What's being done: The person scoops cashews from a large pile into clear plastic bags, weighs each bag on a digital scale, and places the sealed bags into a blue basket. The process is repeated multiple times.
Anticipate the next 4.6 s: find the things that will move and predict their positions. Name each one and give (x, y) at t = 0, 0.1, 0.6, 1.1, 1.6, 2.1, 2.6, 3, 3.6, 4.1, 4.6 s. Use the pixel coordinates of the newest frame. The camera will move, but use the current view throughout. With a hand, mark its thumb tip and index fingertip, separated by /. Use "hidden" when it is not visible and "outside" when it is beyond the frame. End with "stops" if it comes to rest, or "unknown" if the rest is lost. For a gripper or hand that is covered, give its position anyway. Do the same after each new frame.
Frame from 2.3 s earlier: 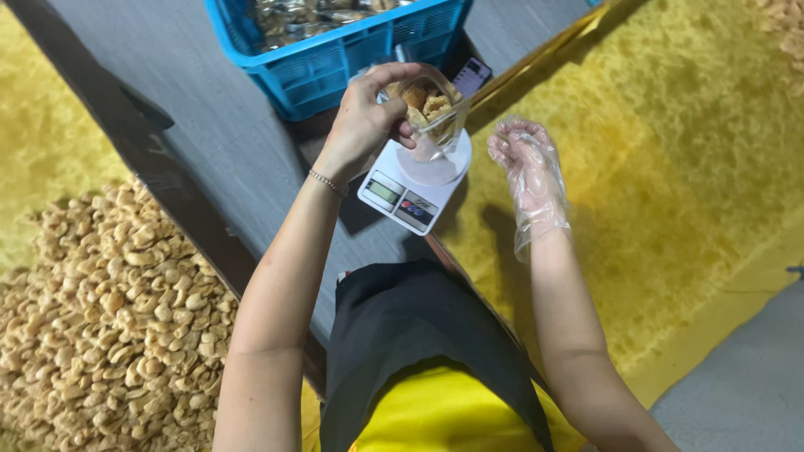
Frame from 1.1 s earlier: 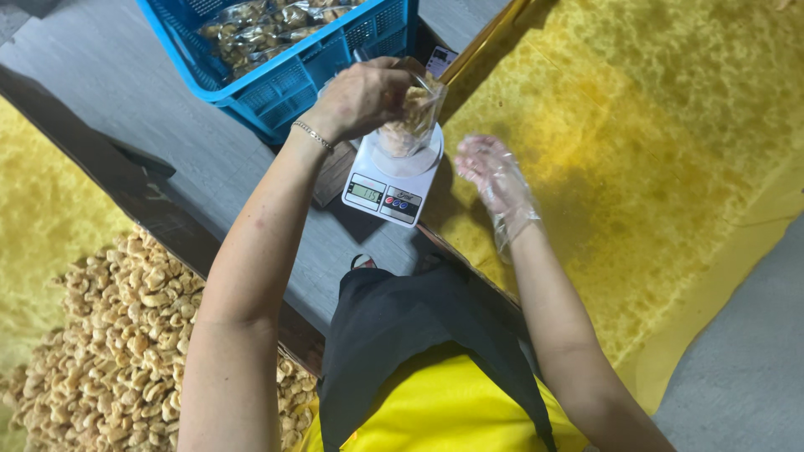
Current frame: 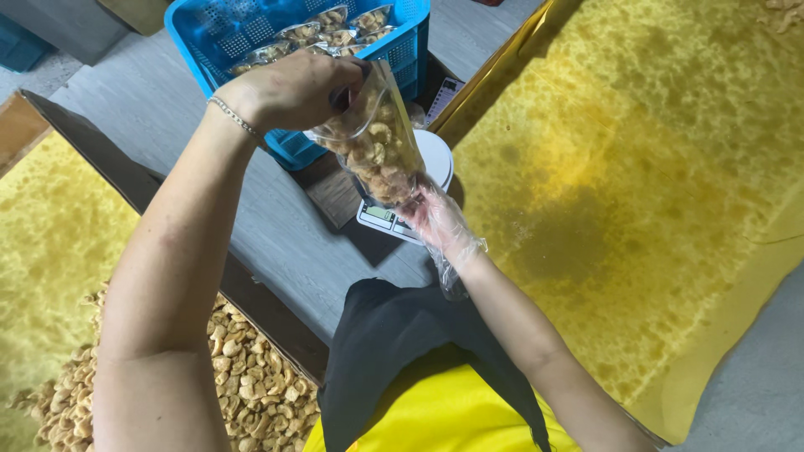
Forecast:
clear plastic snack pouch: (374, 138) (374, 141) (364, 146) (360, 146) (367, 176) (385, 254) (389, 258) (389, 263) (379, 264) (381, 264) (355, 256)
left hand: (337, 100)/(355, 92) (338, 114)/(355, 99) (335, 141)/(320, 115) (328, 117)/(329, 105) (358, 136)/(359, 125) (372, 200)/(381, 187) (370, 213)/(366, 216) (362, 212)/(367, 197) (389, 191)/(384, 180) (338, 216)/(311, 221) (332, 218)/(336, 190)
right hand: (424, 183)/(408, 167) (420, 184)/(403, 170) (419, 185)/(405, 173) (412, 189)/(400, 177) (412, 225)/(404, 212) (390, 194)/(379, 181) (389, 209)/(383, 190) (390, 203)/(385, 201) (397, 195)/(394, 196) (402, 201)/(399, 205) (374, 192)/(367, 192)

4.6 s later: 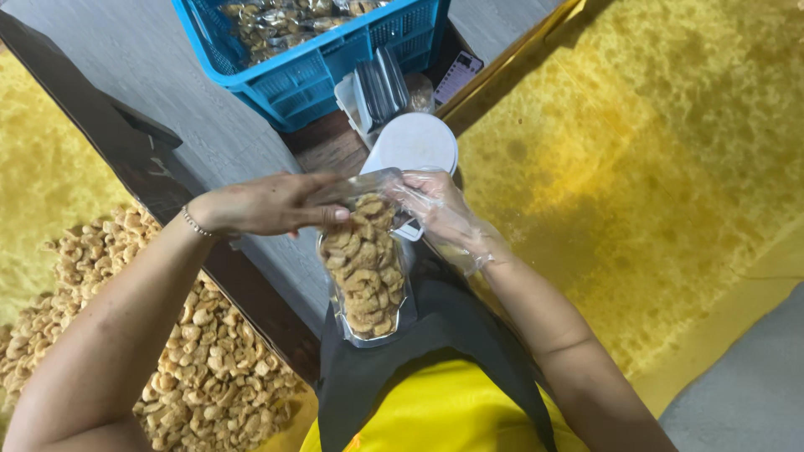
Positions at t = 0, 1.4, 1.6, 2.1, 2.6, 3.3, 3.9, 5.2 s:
clear plastic snack pouch: (364, 259) (334, 8) (312, 33) (280, 16) (280, 16) (280, 16) (280, 16) hidden
clear plastic snack pouch: hidden hidden hidden hidden hidden hidden (374, 96) (75, 292)
left hand: (345, 220)/(347, 184) outside outside/(319, 20) (365, 48)/(364, 63) (392, 134)/(383, 141) (345, 123)/(327, 120) (389, 108)/(359, 100) (119, 311)/(105, 294)
right hand: (388, 189)/(380, 188) outside outside outside (407, 53)/(408, 44) (337, 111)/(342, 100) (390, 104)/(400, 86) (107, 300)/(114, 299)

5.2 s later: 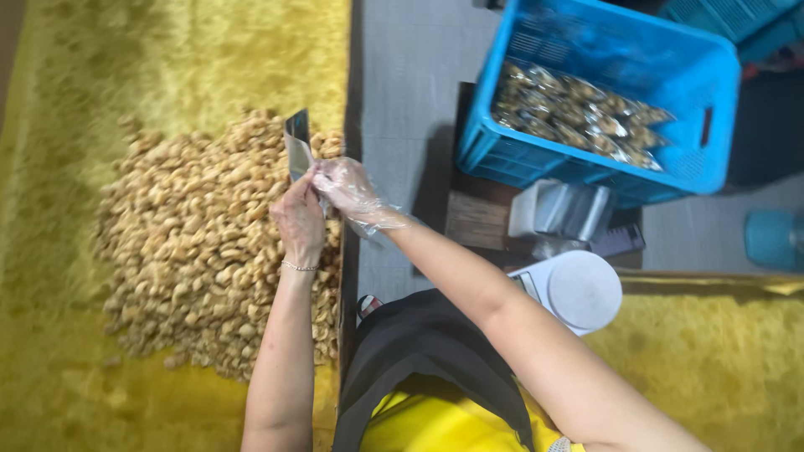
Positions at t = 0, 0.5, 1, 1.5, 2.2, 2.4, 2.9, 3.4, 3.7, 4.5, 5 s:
clear plastic snack pouch: (299, 148) (260, 162) (244, 225) (215, 225) (235, 194) (245, 185) (227, 212) (214, 264) (211, 273) (262, 195) (242, 244)
handful of cashews: hidden hidden hidden hidden hidden hidden hidden hidden (294, 172) (223, 176) hidden
left hand: (309, 186)/(312, 166) (269, 207)/(243, 184) (209, 260)/(215, 249) (177, 250)/(177, 242) (188, 258)/(204, 250) (200, 247)/(222, 247) (208, 218)/(203, 202) (207, 299)/(183, 278) (211, 296)/(185, 272) (278, 208)/(227, 203) (237, 264)/(210, 243)
right hand: (313, 174)/(311, 173) (273, 198)/(270, 185) (266, 208)/(260, 204) (244, 208)/(234, 214) (267, 154)/(263, 164) (266, 140)/(268, 152) (252, 163)/(244, 163) (306, 161)/(322, 173) (275, 141)/(275, 168) (214, 138)/(213, 134) (224, 63)/(226, 68)

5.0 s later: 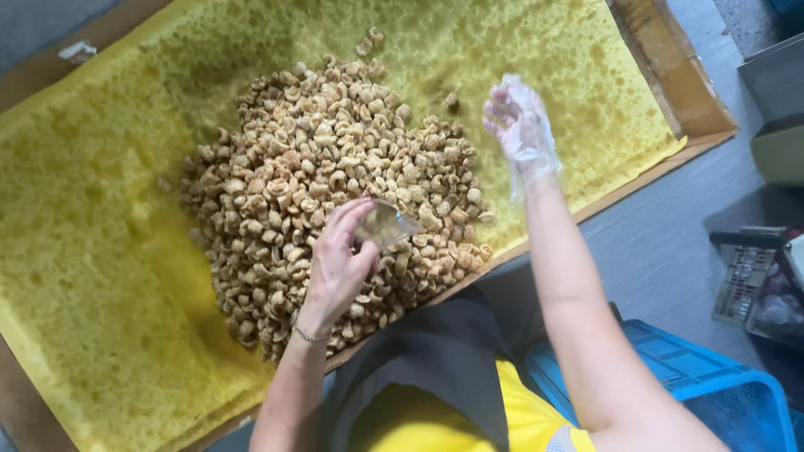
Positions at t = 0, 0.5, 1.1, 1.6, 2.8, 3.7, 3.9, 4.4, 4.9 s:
clear plastic snack pouch: (383, 225) (354, 197) (371, 195) (399, 183) (360, 178) (398, 176) (393, 183) (369, 193) (362, 208)
handful of cashews: hidden (426, 145) (411, 129) (411, 179) hidden hidden hidden hidden hidden
handful of cashews: hidden hidden hidden hidden (395, 92) (408, 153) (410, 154) (416, 156) hidden
left hand: (364, 234)/(364, 198) (335, 215)/(336, 182) (373, 214)/(351, 165) (401, 212)/(378, 163) (340, 207)/(350, 178) (393, 201)/(382, 153) (390, 206)/(379, 159) (345, 216)/(355, 171) (331, 226)/(350, 183)
right hand: (513, 84)/(505, 83) (422, 110)/(425, 116) (440, 79)/(386, 91) (435, 125)/(426, 116) (389, 69)/(392, 67) (435, 116)/(416, 122) (433, 133)/(418, 128) (428, 127)/(423, 117) (475, 123)/(483, 100)

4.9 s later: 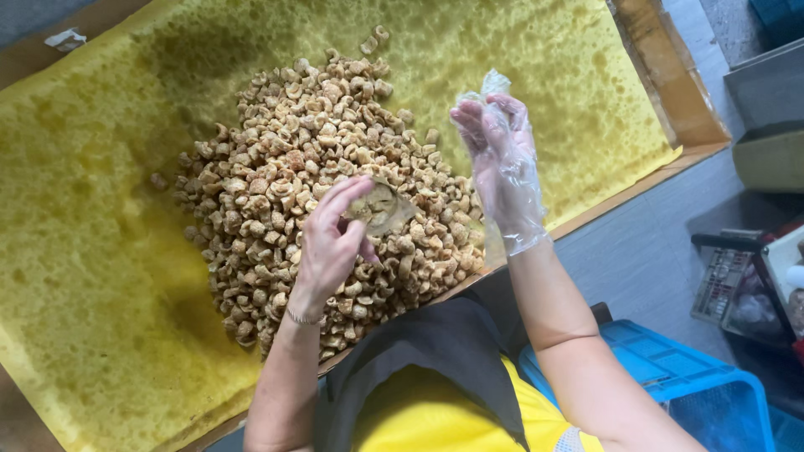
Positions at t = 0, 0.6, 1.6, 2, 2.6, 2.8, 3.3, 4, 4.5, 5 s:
clear plastic snack pouch: (381, 210) (434, 228) outside outside outside outside outside outside outside outside
left hand: (352, 228)/(368, 186) (409, 233)/(435, 206) outside outside outside outside outside outside outside outside
right hand: (486, 118)/(491, 98) (517, 201)/(525, 190) outside outside outside outside outside outside outside outside

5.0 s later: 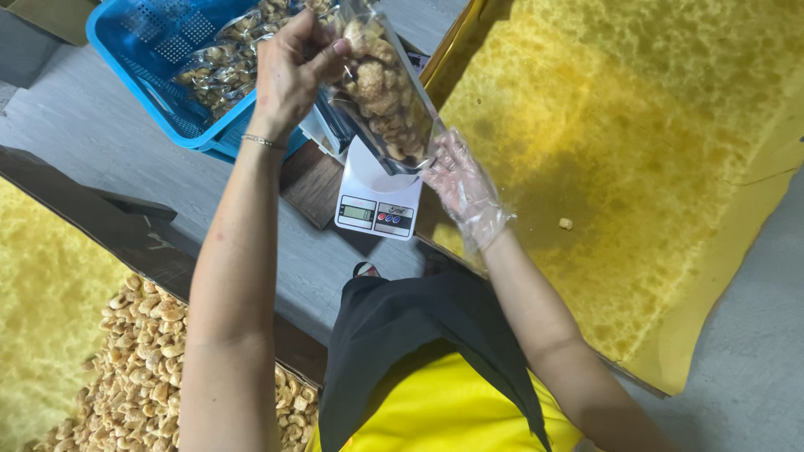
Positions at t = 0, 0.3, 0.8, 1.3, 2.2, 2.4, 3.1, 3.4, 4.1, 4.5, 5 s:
clear plastic snack pouch: (381, 94) (376, 102) (373, 116) (427, 139) (419, 112) (406, 130) (381, 233) (368, 238) (361, 250) (297, 174) (215, 23)
small brown snack piece: hidden hidden hidden (511, 140) (451, 107) stops
left hand: (343, 41)/(331, 52) (366, 62)/(346, 56) (354, 84)/(345, 69) (516, 75)/(516, 38) (415, 101)/(395, 75) (390, 97)/(373, 91) (356, 184)/(346, 158) (359, 168)/(355, 160) (293, 201)/(288, 215) (257, 155)/(276, 134) (205, 41)/(206, 8)
right hand: (452, 136)/(437, 139) (427, 147)/(401, 156) (424, 158)/(409, 153) (456, 160)/(435, 153) (443, 165)/(420, 166) (469, 167)/(460, 151) (375, 174)/(363, 162) (368, 165)/(355, 161) (355, 183)/(356, 186) (299, 135)/(286, 128) (223, 4)/outside

